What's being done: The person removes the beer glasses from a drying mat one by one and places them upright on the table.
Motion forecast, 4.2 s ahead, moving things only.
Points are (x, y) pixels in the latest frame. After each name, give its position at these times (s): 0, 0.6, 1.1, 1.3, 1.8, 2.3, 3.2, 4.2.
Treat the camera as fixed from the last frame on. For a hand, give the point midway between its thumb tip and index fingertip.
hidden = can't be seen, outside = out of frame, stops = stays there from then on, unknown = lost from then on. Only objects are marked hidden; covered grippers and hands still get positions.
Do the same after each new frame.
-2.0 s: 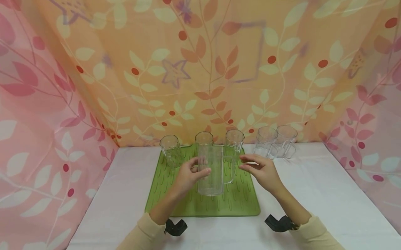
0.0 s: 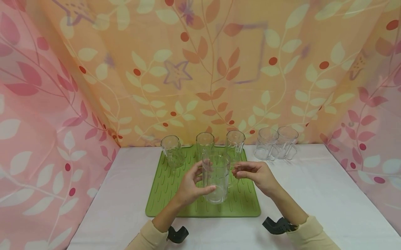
clear glass beer mug: (216, 178) (217, 177) (222, 170) (227, 166) (238, 156) (248, 147) (268, 135) (297, 125)
left hand: (212, 174) (212, 174) (210, 174) (206, 176) (192, 177) (180, 179) (164, 184) (151, 197)
right hand: (235, 173) (236, 171) (244, 167) (248, 164) (258, 157) (269, 149) (291, 137) (320, 128)

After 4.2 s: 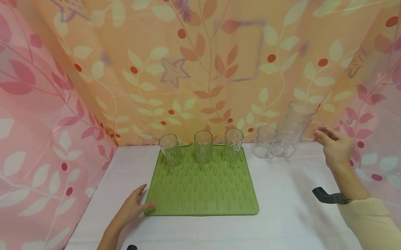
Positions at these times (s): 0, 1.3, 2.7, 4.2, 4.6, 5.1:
clear glass beer mug: (295, 124) (323, 125) (301, 144) stops
left hand: (149, 196) (151, 205) (150, 204) unknown
right hand: (318, 127) (343, 134) (314, 152) (300, 154) (277, 156) (257, 154)

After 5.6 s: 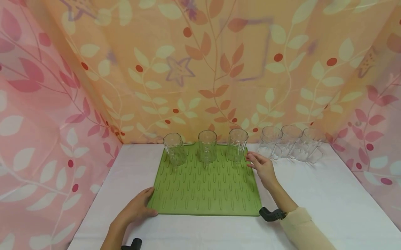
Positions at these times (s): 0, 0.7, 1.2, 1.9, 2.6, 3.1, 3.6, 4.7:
clear glass beer mug: (237, 145) (237, 145) (237, 145) (240, 146) (242, 147) (243, 148) (242, 149) (234, 153)
right hand: (248, 155) (237, 156) (237, 155) (249, 154) (253, 153) (255, 154) (257, 156) (251, 162)

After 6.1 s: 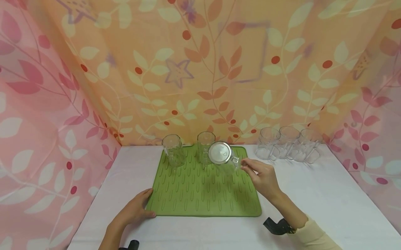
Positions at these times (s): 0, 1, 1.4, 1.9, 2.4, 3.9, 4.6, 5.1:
clear glass beer mug: (222, 156) (219, 157) (217, 160) (217, 164) (215, 167) (209, 174) stops
right hand: (242, 167) (238, 166) (237, 168) (237, 170) (235, 173) (228, 180) stops

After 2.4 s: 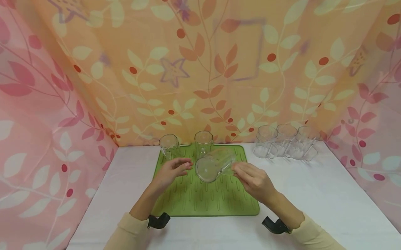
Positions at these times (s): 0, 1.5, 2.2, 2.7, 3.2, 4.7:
clear glass beer mug: (212, 167) (206, 174) (206, 175) (208, 173) (210, 170) (210, 175)
left hand: (190, 163) (205, 161) (207, 163) (208, 164) (207, 162) (205, 168)
right hand: (232, 173) (225, 180) (224, 182) (224, 181) (229, 174) (232, 167)

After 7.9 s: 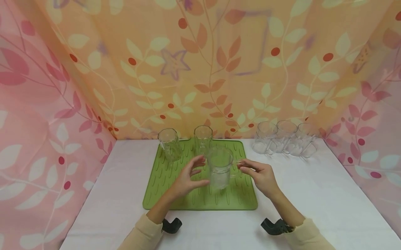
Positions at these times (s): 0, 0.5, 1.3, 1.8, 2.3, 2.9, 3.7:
clear glass beer mug: (220, 168) (233, 163) (251, 159) (264, 158) (273, 160) (279, 159) (280, 159)
left hand: (205, 169) (196, 172) (178, 176) (167, 178) (158, 181) (152, 188) (151, 197)
right hand: (240, 166) (254, 165) (272, 165) (284, 167) (293, 169) (298, 170) (297, 171)

